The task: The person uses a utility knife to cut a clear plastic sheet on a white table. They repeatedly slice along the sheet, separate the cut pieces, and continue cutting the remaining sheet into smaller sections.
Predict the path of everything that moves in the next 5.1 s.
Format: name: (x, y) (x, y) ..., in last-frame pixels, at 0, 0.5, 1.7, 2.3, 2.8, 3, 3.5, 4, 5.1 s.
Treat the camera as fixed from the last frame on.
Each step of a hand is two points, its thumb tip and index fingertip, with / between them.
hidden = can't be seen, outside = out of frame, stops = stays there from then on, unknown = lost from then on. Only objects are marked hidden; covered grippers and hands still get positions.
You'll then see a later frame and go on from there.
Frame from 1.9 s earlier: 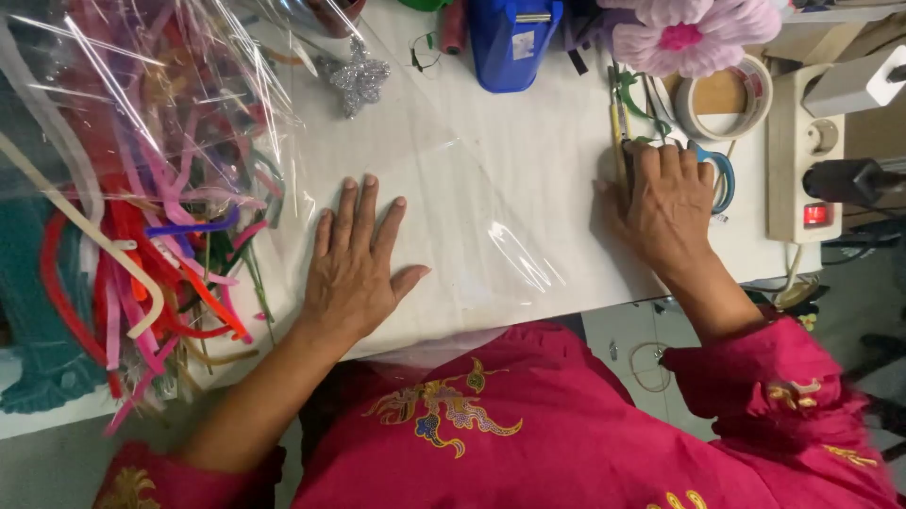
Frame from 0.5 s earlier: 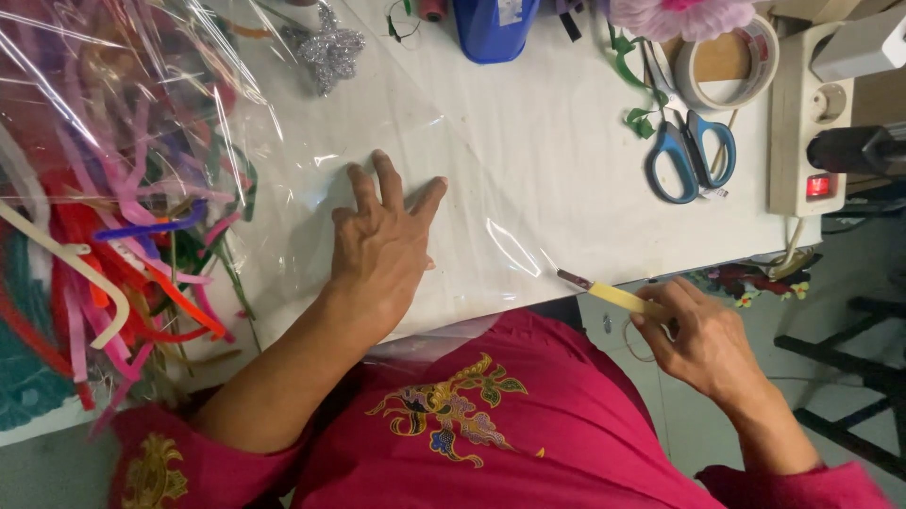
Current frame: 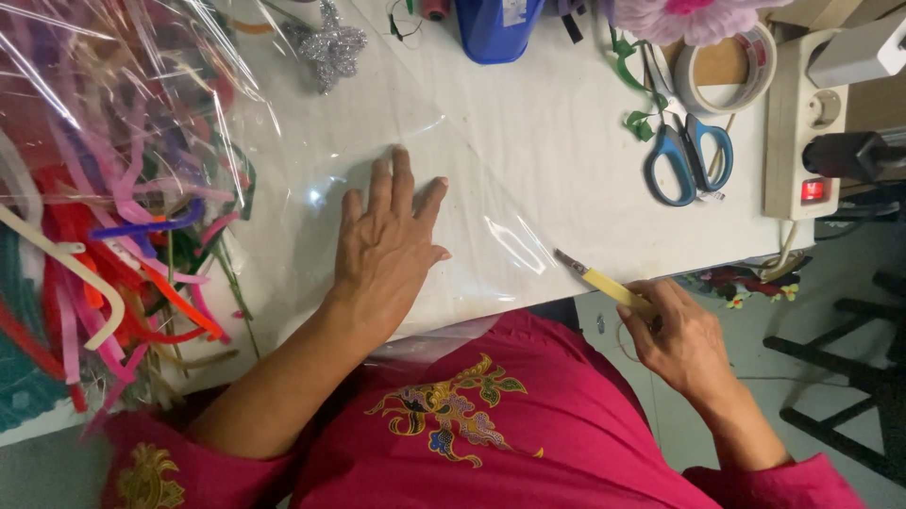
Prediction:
yellow utility knife: (614, 288) (611, 286) (611, 273) (611, 271) (605, 269) stops
left hand: (444, 250)/(440, 178) (441, 254)/(463, 195) (452, 264)/(465, 195) (452, 265)/(472, 194) stops
right hand: (624, 313)/(634, 291) (622, 303)/(622, 279) (631, 282)/(623, 268) (632, 277)/(622, 266) (620, 278)/(612, 262) (621, 278)/(614, 264) (623, 272)/(613, 258) (622, 269)/(610, 253) (617, 275)/(609, 257)

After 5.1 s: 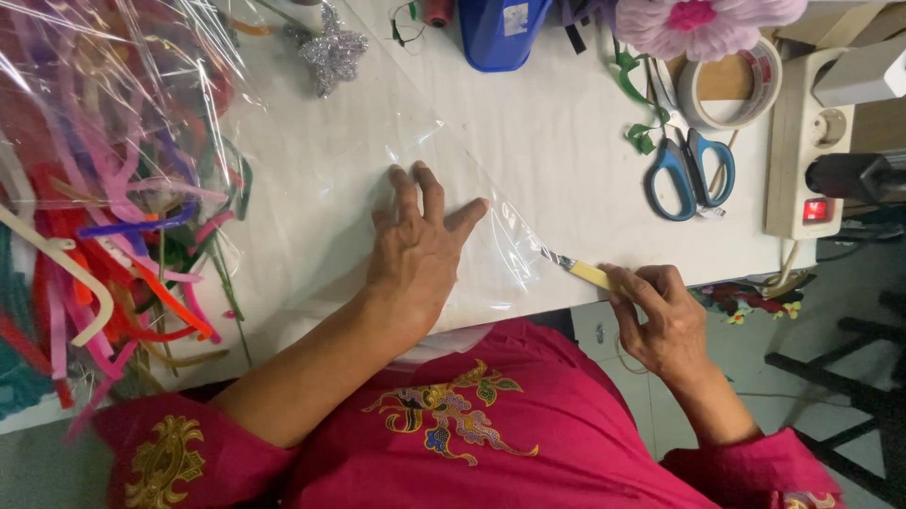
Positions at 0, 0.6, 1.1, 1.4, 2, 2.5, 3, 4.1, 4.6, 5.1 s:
left hand: (445, 272)/(475, 206) (468, 255)/(479, 203) (501, 245)/(514, 234) (496, 244)/(519, 230) (493, 250)/(520, 230) (501, 253)/(524, 229) (501, 252)/(524, 229) (552, 293)/(528, 255) (535, 257)/(523, 258) (515, 246)/(514, 255)
right hand: (616, 289)/(608, 270) (618, 293)/(613, 275) (616, 293)/(612, 276) (618, 293)/(613, 275) (623, 288)/(614, 270) (621, 285)/(614, 272) (622, 283)/(616, 270) (627, 288)/(619, 275) (625, 281)/(618, 273) (639, 282)/(621, 268)

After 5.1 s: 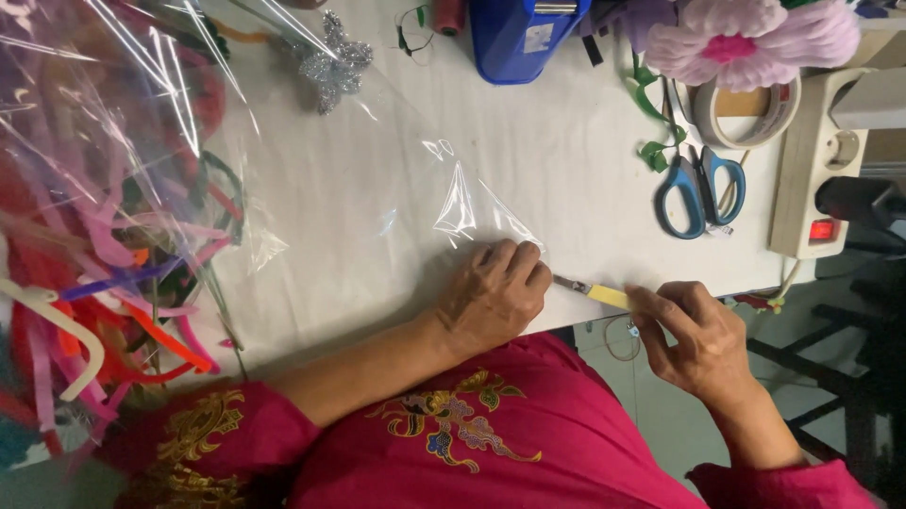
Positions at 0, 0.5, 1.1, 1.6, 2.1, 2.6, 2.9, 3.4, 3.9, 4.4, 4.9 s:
yellow utility knife: (614, 298) (612, 305) (609, 309) (613, 300) (614, 293) (610, 286) (609, 284) (601, 272) (588, 256) (578, 246) (569, 240)
left hand: (527, 269)/(527, 279) (528, 262)/(524, 281) (554, 294)/(543, 262) (544, 292)/(542, 262) (547, 292)/(542, 261) (547, 292)/(541, 257) (547, 293)/(542, 258) (549, 293)/(543, 255) (548, 290)/(538, 256) (533, 270)/(528, 257) (520, 263)/(513, 245)
right hand: (649, 302)/(632, 290) (642, 316)/(635, 299) (634, 318)/(624, 307) (637, 313)/(628, 299) (646, 305)/(631, 293) (641, 292)/(627, 289) (640, 288)/(627, 288) (628, 278)/(615, 270) (616, 263)/(604, 253) (604, 254)/(592, 241) (596, 250)/(583, 237)

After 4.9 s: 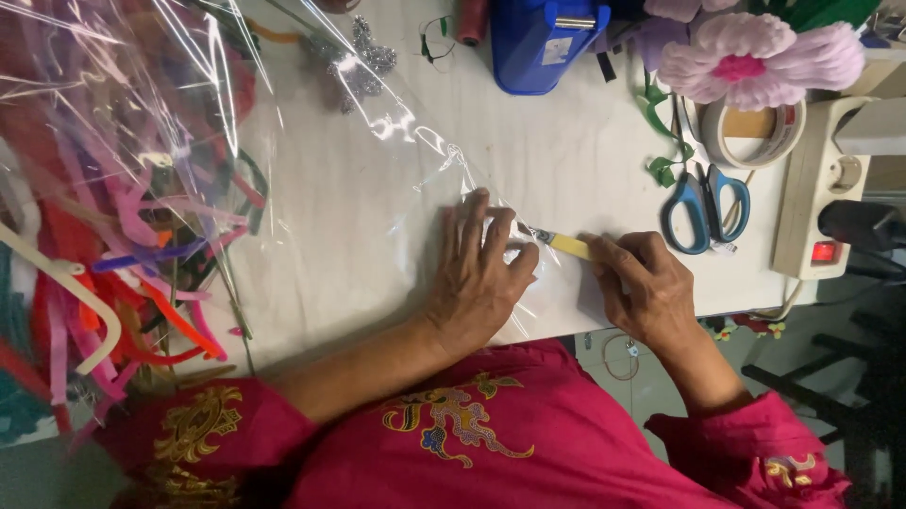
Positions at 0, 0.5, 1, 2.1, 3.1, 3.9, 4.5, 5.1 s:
yellow utility knife: (578, 249) (564, 234) (540, 204) (524, 182) (586, 205) (600, 196) (579, 191) (583, 188)
left hand: (528, 268)/(523, 250) (530, 274)/(510, 235) (527, 272)/(502, 229) (482, 240)/(472, 195) stops
right hand: (603, 259)/(591, 246) (597, 244)/(575, 233) (569, 214)/(553, 198) (549, 204)/(545, 170) (611, 225)/(585, 241) (613, 206)/(602, 248) (595, 219)/(573, 233) (609, 217)/(582, 240)

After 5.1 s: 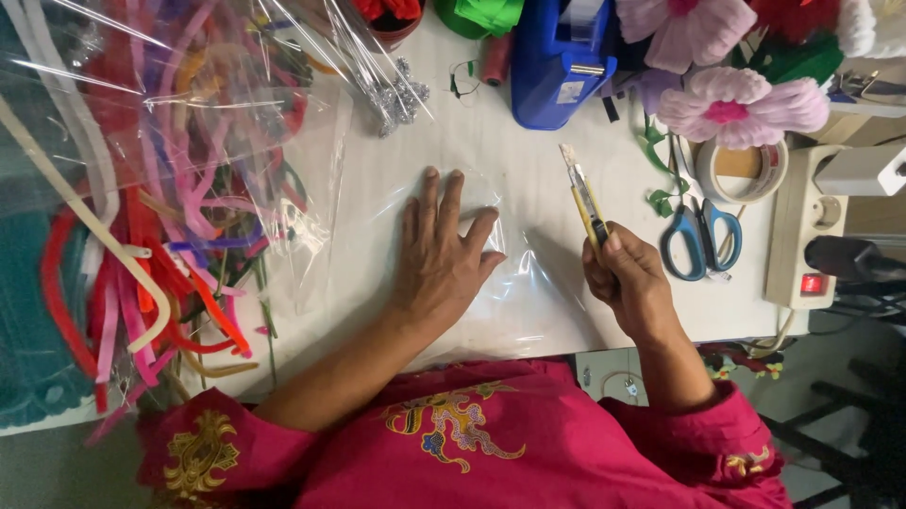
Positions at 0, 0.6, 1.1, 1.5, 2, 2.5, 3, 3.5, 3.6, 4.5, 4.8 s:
yellow utility knife: (587, 209) (597, 199) (601, 191) stops
clear plastic sheet: (386, 205) (386, 205) (386, 205) (386, 206) (387, 206) (389, 210) (398, 209) (393, 218) (393, 217) (441, 213) (446, 216)
left hand: (497, 255)/(490, 211) (497, 254)/(489, 212) (500, 253)/(492, 211) (499, 253)/(487, 211) (500, 256)/(480, 196) (501, 258)/(481, 190) (408, 251)/(390, 209) (266, 238)/(182, 222) (263, 246)/(153, 238) (506, 226)/(500, 156) (427, 229)/(406, 188)
right hand: (611, 237)/(586, 259) (621, 220)/(600, 248) (603, 212)/(605, 178) (510, 180)/(503, 159) (505, 217)/(512, 198) (499, 210)/(495, 202) (539, 198)/(533, 219) (568, 222)/(565, 242) (570, 223)/(566, 245) (602, 244)/(595, 260) (598, 249)/(592, 265)

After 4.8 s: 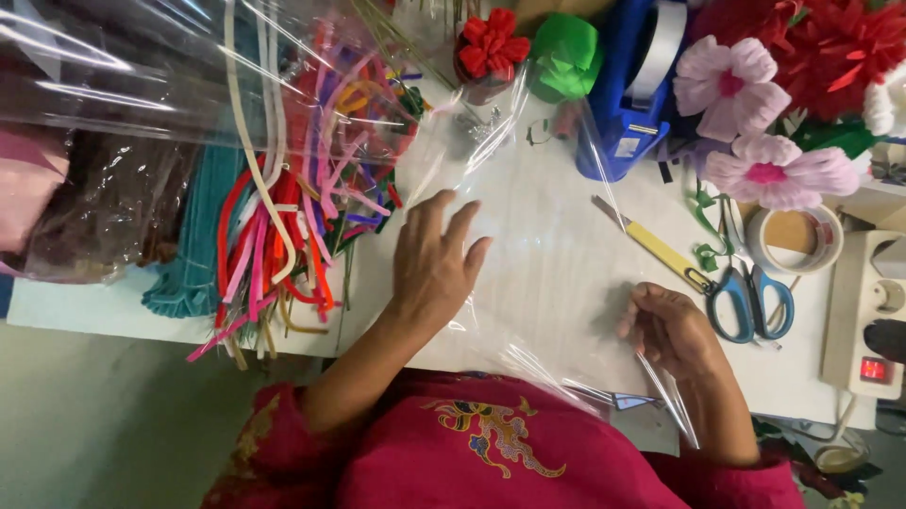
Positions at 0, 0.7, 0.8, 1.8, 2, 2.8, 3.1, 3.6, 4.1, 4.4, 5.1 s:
yellow utility knife: (654, 245) (654, 245) (654, 245) (654, 245) (654, 245) (654, 245) (654, 245) (654, 245) (654, 245) (647, 235) (688, 353)
clear plastic sheet: (503, 243) (507, 247) (509, 248) (473, 262) (474, 258) (476, 252) (477, 249) (485, 253) (491, 255) stops
left hand: (487, 238)/(476, 201) (427, 231)/(428, 204) (422, 226)/(426, 199) (390, 207)/(384, 160) (373, 190)/(390, 159) (403, 194)/(389, 164) (510, 238)/(522, 228) (550, 275)/(561, 240) stops
right hand: (641, 295)/(633, 309) (646, 301)/(637, 312) (650, 297)/(642, 314) (586, 313)/(582, 334) (588, 318)/(581, 336) (581, 326)/(576, 341) (579, 325)/(575, 344) (579, 327)/(572, 342) (604, 320)/(596, 325) (659, 263)/(666, 237) (662, 378)/(626, 354)

